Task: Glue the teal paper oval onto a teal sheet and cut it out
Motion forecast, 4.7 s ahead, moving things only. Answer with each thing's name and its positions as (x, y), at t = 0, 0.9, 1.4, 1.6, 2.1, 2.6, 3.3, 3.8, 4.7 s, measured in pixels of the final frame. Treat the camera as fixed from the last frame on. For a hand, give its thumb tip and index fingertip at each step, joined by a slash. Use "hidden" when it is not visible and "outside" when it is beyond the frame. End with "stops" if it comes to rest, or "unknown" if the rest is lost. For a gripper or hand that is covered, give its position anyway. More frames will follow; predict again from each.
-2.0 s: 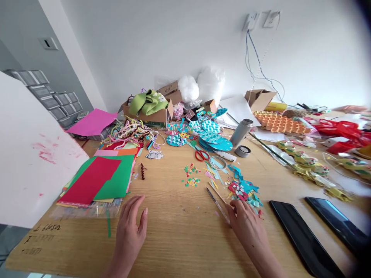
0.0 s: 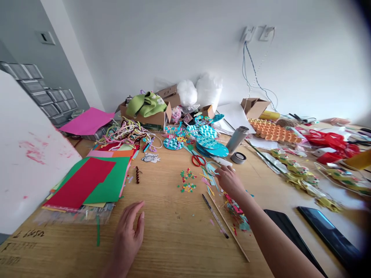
thin white tape roll: (213, 168) (167, 157) (171, 157) stops
bunch of white paper cutouts: (150, 158) (150, 158) (146, 159) (147, 168) (148, 175) (154, 177) (155, 178) (154, 177) (144, 165)
dark brown twisted pipe cleaner: (137, 175) (137, 175) (136, 173) (132, 169) (121, 159) (111, 150) stops
left hand: (142, 214)/(144, 205) (134, 215)/(139, 205) (139, 185)/(142, 184) (135, 176)/(139, 175) (122, 153)/(123, 150) (148, 181)/(153, 172) (150, 184)/(152, 176) (151, 186)/(150, 176) (142, 170)/(145, 168)
right hand: (217, 176)/(216, 176) (168, 159)/(167, 160) (147, 162)/(147, 158) (150, 169)/(148, 167) (153, 181)/(148, 172) (157, 184)/(154, 173) (161, 183)/(157, 174) (158, 182)/(156, 175) (156, 176)/(156, 172)

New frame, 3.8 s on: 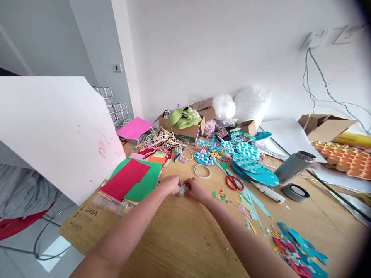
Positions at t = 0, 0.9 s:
bunch of white paper cutouts: (183, 189) (175, 174)
left hand: (179, 198)/(179, 187) (173, 179)/(175, 178)

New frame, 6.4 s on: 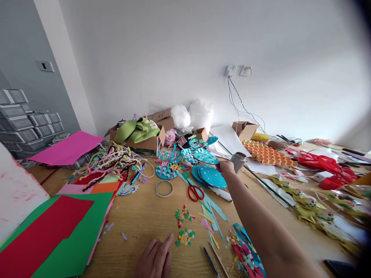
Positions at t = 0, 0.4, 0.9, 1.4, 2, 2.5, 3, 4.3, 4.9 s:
teal paper-covered cardboard oval: (212, 176) (212, 175) (222, 165) (180, 226) (162, 272) outside outside outside outside
left hand: (167, 254)/(173, 235) (169, 255)/(176, 237) (169, 254)/(175, 237) (162, 248)/(165, 234) (154, 236)/(157, 240) (148, 246)/(154, 230) (151, 239)/(159, 232) (173, 264)/(172, 249) (127, 256)/(126, 253)

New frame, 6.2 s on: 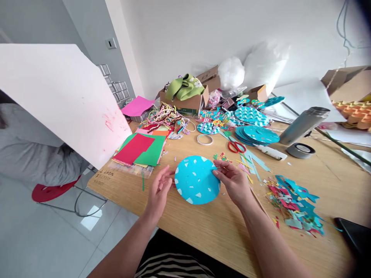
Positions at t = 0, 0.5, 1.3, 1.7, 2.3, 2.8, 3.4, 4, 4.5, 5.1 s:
teal paper-covered cardboard oval: (198, 180) (193, 181) (195, 180) (196, 180) (194, 183) (194, 179) (202, 181) (204, 189) (207, 203) (206, 202)
left hand: (174, 179)/(171, 167) (183, 179)/(183, 170) (176, 175)/(177, 173) (176, 177)/(177, 174) (179, 176)/(181, 178) (181, 177)/(182, 177) (193, 166)/(193, 168) (205, 170)/(206, 171) (208, 181)/(210, 185) (207, 183)/(209, 187)
right hand: (213, 171)/(214, 163) (209, 173)/(211, 165) (210, 172)/(212, 165) (211, 171)/(212, 166) (213, 170)/(212, 165) (212, 169)/(208, 171) (220, 163)/(214, 172) (216, 169)/(210, 172) (215, 176)/(209, 176) (213, 181)/(207, 179)

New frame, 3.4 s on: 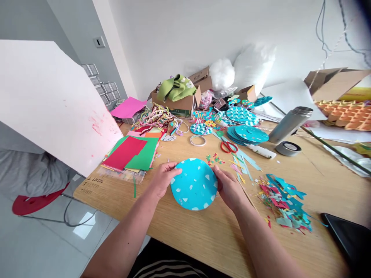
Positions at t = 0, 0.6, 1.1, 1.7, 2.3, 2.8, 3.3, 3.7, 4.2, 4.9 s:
teal paper-covered cardboard oval: (194, 185) (196, 193) (200, 208) (198, 207) (197, 205) (192, 188) (190, 185) (188, 177) (191, 169) (195, 163)
left hand: (185, 170)/(185, 171) (196, 174)/(199, 175) (200, 185)/(202, 189) (199, 187)/(202, 191) (197, 185)/(201, 186) (185, 169)/(186, 169) (183, 167)/(184, 166) (178, 162)/(180, 158) (179, 159)/(182, 156) (185, 165)/(181, 165)
right hand: (212, 166)/(206, 175) (208, 172)/(203, 175) (207, 179)/(202, 179) (205, 185)/(199, 182) (202, 182)/(198, 179) (215, 167)/(209, 171) (210, 170)/(210, 176) (205, 177)/(204, 175) (207, 174)/(206, 171) (210, 171)/(210, 168)

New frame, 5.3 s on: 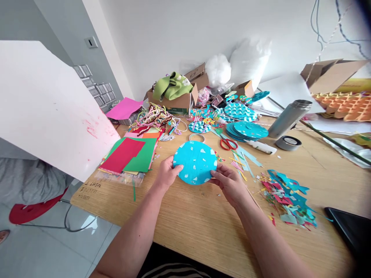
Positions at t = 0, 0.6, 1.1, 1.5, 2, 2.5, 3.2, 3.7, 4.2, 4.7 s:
teal paper-covered cardboard oval: (195, 162) (191, 160) (149, 166) (157, 167) (165, 169) (171, 171) (182, 173) (192, 162) (201, 153) (200, 152)
left hand: (184, 166)/(182, 165) (176, 159)/(176, 153) (172, 160)/(170, 157) (175, 162)/(178, 161) (172, 158)/(186, 163) (174, 158)/(192, 169) (192, 165)/(205, 186) (203, 181)/(207, 187) (204, 174)/(199, 179) (201, 171)/(198, 178)
right hand: (210, 170)/(210, 168) (214, 166)/(211, 165) (216, 164)/(212, 166) (215, 165)/(211, 166) (202, 177)/(197, 168) (199, 180)/(193, 167) (206, 169)/(205, 177) (214, 165)/(215, 176) (219, 163)/(219, 173) (216, 163)/(216, 172)

